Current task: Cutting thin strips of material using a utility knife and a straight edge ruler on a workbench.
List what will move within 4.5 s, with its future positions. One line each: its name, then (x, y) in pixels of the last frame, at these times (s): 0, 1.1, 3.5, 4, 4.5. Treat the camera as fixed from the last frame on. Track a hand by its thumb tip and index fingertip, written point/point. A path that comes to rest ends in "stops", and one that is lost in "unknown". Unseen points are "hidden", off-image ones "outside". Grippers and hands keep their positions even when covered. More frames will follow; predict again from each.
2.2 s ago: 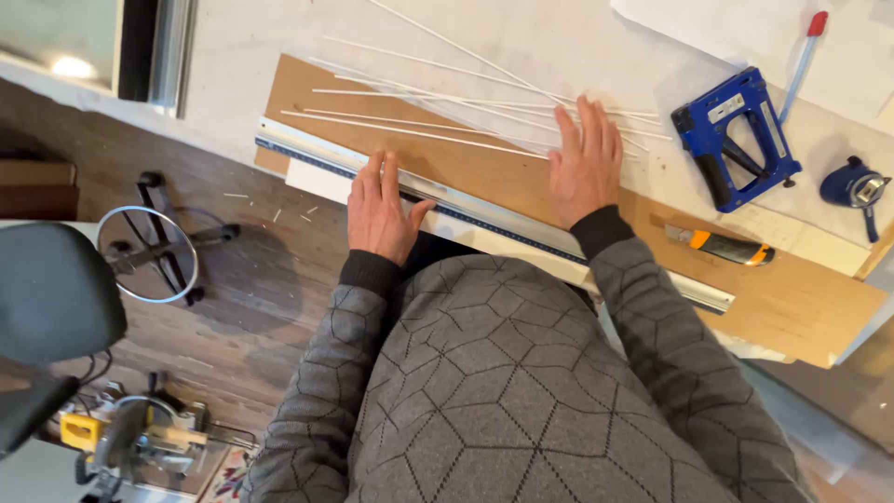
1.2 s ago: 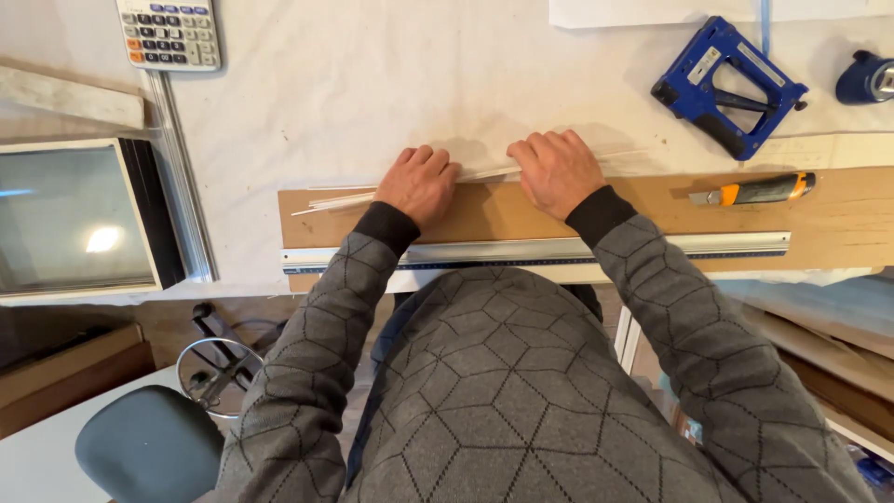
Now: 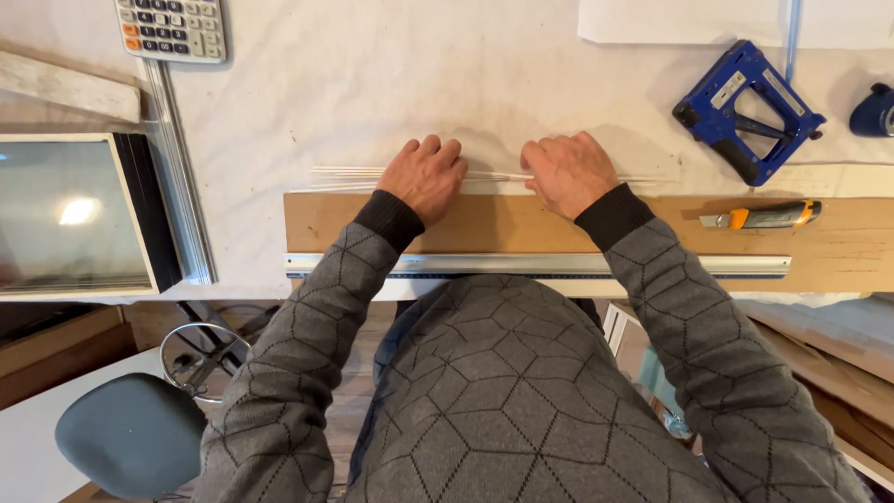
bundle of thin white strips: (489, 177) (478, 141) outside outside outside
left hand: (450, 177)/(445, 179) (442, 144)/(439, 136) (402, 29)/outside (396, 23)/outside (398, 17)/outside
right hand: (528, 184)/(531, 165) (532, 146)/(542, 135) unknown

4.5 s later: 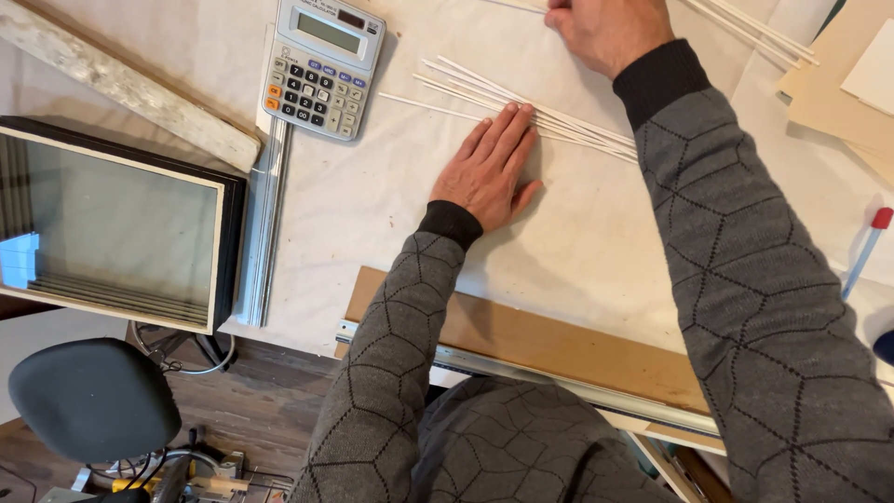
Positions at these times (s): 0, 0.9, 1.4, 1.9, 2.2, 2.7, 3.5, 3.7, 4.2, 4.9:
bundle of thin white strips: (580, 130) (592, 137) (585, 135) (584, 130) (600, 135) hidden hidden hidden hidden hidden
few loose thin white strips: (531, 8) (624, 50) (635, 63) hidden hidden hidden hidden hidden hidden hidden
long metal straight edge ruler: (559, 387) (559, 387) (559, 387) (559, 387) (559, 387) (559, 387) (577, 390) (587, 397) stops
right hand: (548, 16)/(563, 13) (650, 75)/(663, 60) (670, 70)/(671, 73) (730, 99)/(731, 104) (670, 250)/(675, 249) (721, 454)/(730, 446) (713, 502)/(742, 487) outside/(742, 493) outside/(741, 501) outside/(739, 494)

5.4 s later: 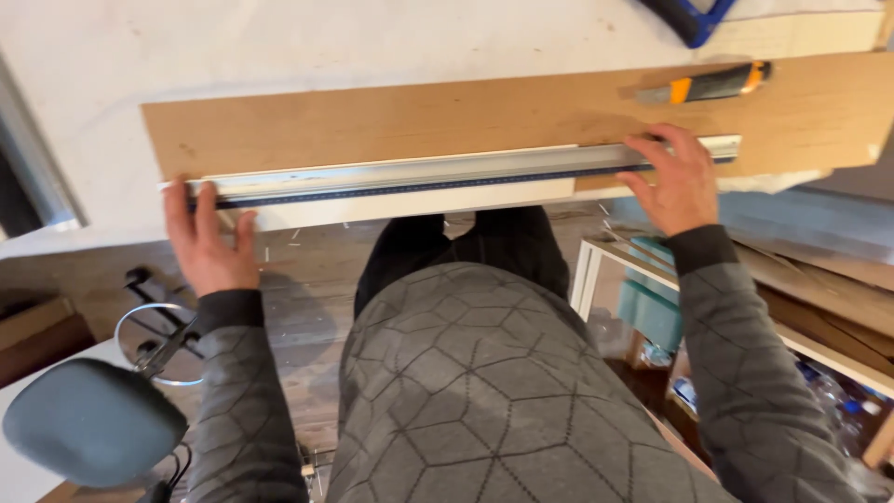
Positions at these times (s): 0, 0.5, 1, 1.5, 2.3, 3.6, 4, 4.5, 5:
long metal straight edge ruler: (461, 169) (457, 175) (452, 174) (457, 176) (455, 177) (449, 177) (447, 177) (487, 175) (491, 179)
left hand: (252, 218)/(210, 186) (250, 224)/(212, 196) (259, 214)/(214, 178) (261, 220)/(219, 188) (257, 219)/(221, 190) (326, 208)/(315, 180) (325, 209)/(313, 182) (334, 210)/(335, 183) (242, 217)/(226, 180)
right hand: (620, 181)/(630, 143) (620, 181)/(627, 141) (573, 184)/(577, 142) (573, 184)/(576, 146) (578, 184)/(586, 150) (579, 184)/(585, 148) (577, 184)/(582, 150) (622, 191)/(635, 163) (634, 198)/(648, 173)

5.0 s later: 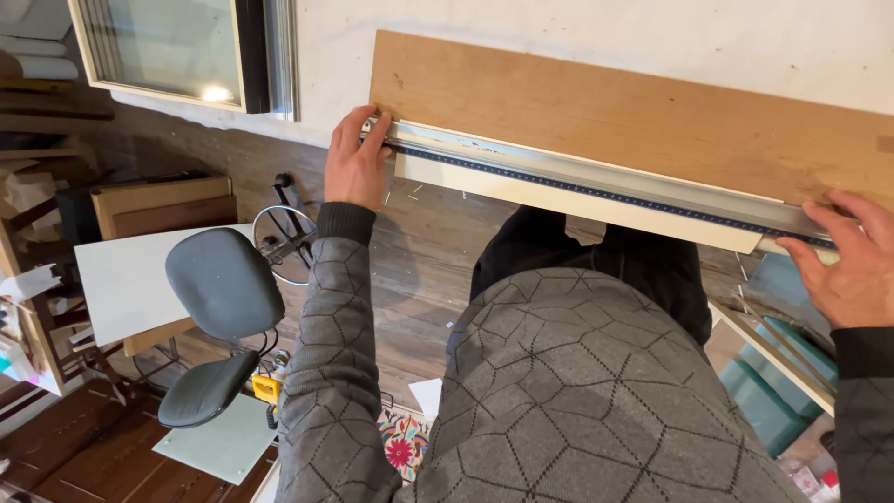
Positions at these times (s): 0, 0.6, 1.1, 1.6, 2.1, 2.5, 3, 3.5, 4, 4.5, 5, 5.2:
long metal straight edge ruler: (622, 183) (621, 180) (619, 179) (622, 180) (629, 180) (629, 172) (615, 170) (612, 169) (577, 168) (522, 160) (560, 161) (561, 162)
orange and black utility knife: outside outside outside outside outside outside outside outside outside outside (880, 120) (891, 106)
left hand: (385, 153)/(385, 114) (383, 154)/(385, 115) (382, 155)/(383, 117) (381, 154)/(388, 124) (395, 162)/(409, 129) (445, 167)/(448, 134) (453, 173)/(457, 142) (467, 173)/(469, 143) (488, 166)/(456, 144) (516, 157)/(426, 139) (528, 158)/(427, 138) (532, 154)/(429, 137)
right hand: (787, 243)/(817, 220) (788, 241)/(816, 219) (787, 239)/(814, 218) (787, 238)/(815, 216) (786, 240)/(815, 218) (763, 218)/(790, 184) (755, 209)/(780, 174) (749, 213)/(759, 181) (726, 222)/(720, 184) (704, 214)/(681, 177) outside outside

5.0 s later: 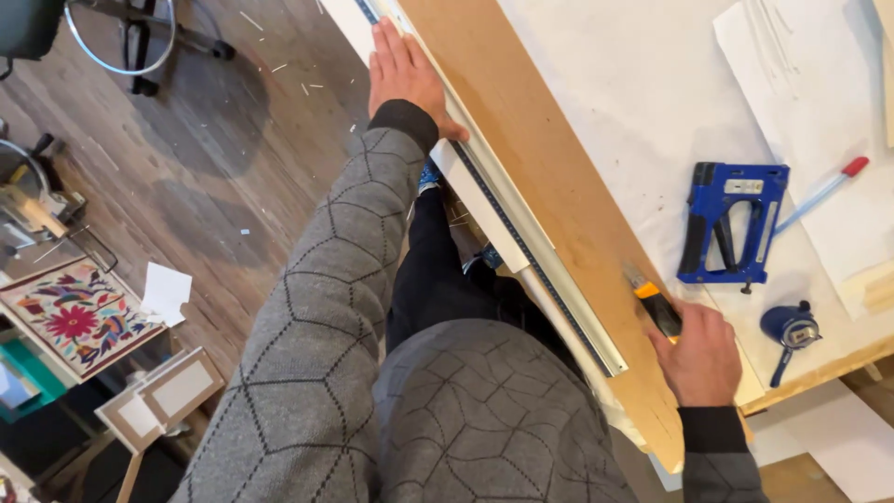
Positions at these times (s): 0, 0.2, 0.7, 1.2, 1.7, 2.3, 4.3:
long metal straight edge ruler: (482, 165) (483, 166) (472, 156) (462, 142) (466, 144) (481, 161) hidden
orange and black utility knife: (657, 307) (665, 304) (497, 54) outside outside (445, 55) (626, 302)
right hand: (651, 330)/(678, 300) (663, 327)/(685, 301) (509, 103)/(520, 49) (408, 16)/outside (410, 26)/outside (463, 99)/(455, 59) (635, 344)/(631, 304)

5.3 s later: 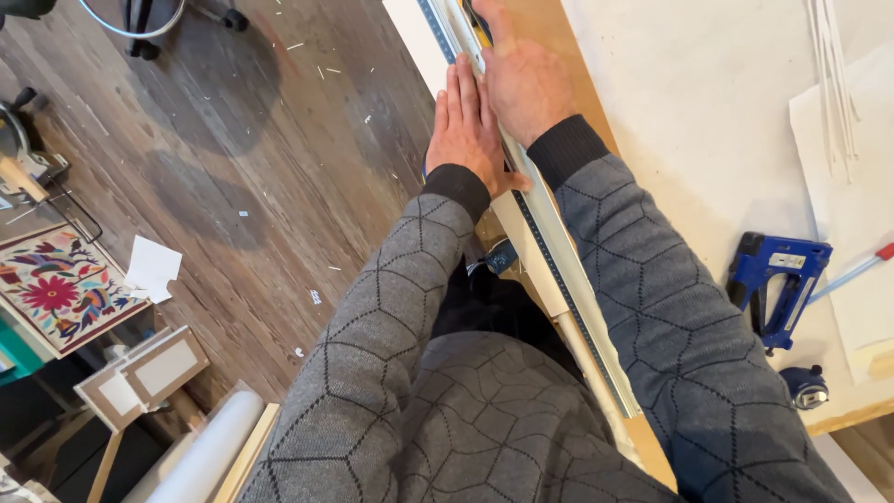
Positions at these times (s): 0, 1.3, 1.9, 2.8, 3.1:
long metal straight edge ruler: (525, 198) (538, 213) (541, 215) (524, 197) (525, 197)
orange and black utility knife: (476, 17) (570, 221) (627, 355) (489, 21) (470, 10)
right hand: (484, 54)/(485, 5) (578, 264)/(577, 226) (637, 397)/(635, 360) (494, 67)/(500, 12) (475, 47)/outside

